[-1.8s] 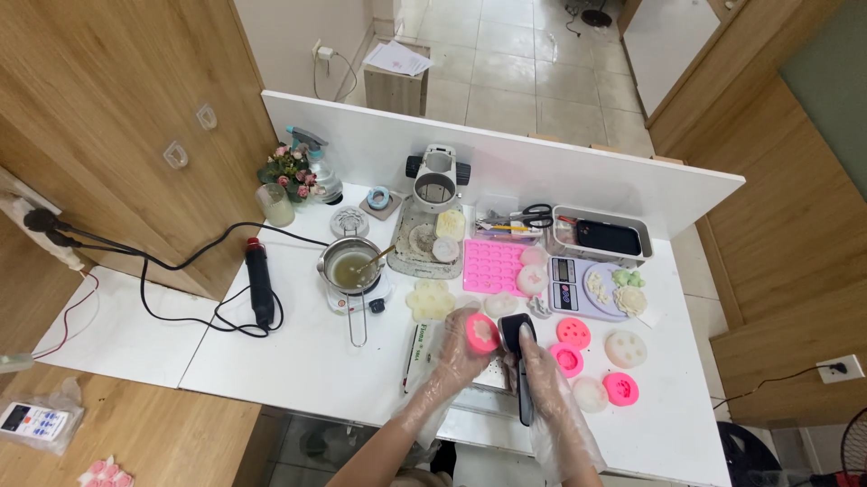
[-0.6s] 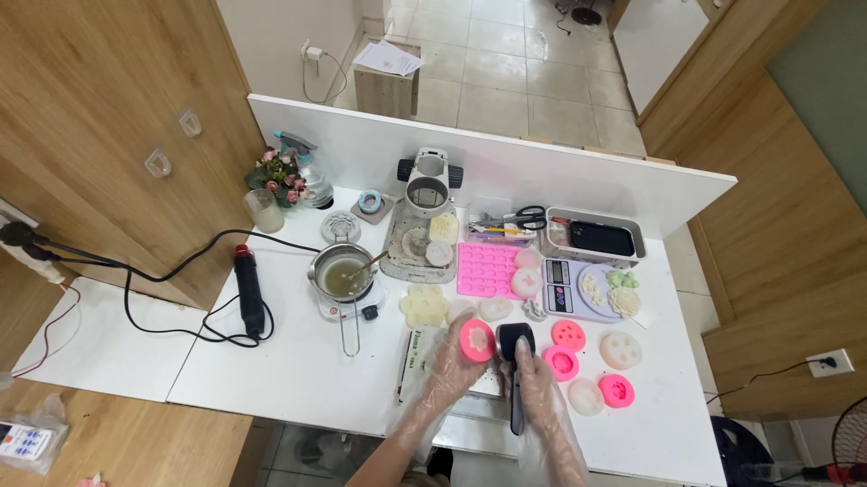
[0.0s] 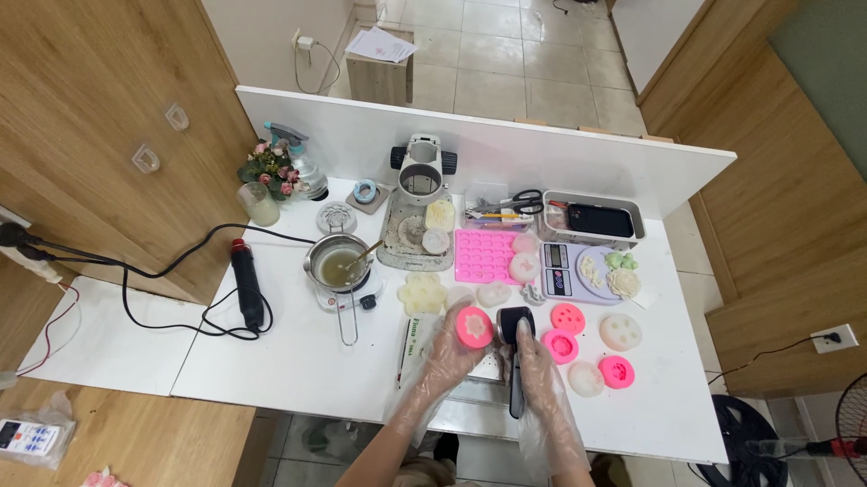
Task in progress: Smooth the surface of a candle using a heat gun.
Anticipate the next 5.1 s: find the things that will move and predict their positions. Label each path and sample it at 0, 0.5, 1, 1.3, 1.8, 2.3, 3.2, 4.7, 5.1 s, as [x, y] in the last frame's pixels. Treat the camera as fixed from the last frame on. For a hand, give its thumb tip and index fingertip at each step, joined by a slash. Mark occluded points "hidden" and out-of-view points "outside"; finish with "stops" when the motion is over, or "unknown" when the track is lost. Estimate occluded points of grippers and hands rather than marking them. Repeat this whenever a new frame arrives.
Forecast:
right hand: [524, 326]/[504, 350] [520, 328]/[502, 349] [523, 328]/[504, 354] [529, 327]/[507, 352] [524, 326]/[511, 349] [516, 331]/[506, 356] [497, 347]/[500, 355] stops

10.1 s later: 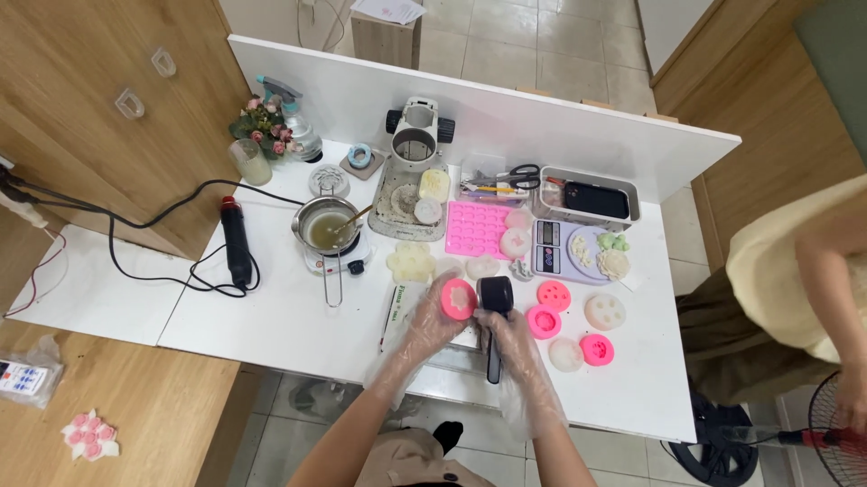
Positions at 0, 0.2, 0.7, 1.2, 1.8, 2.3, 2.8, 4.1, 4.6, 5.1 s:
left hand: [475, 317]/[452, 272] [474, 314]/[453, 268] [476, 311]/[453, 268] [474, 311]/[454, 270] [474, 306]/[452, 266] [471, 298]/[450, 268] [472, 299]/[452, 268] [473, 304]/[452, 268] [476, 313]/[455, 269] [477, 311]/[455, 268]

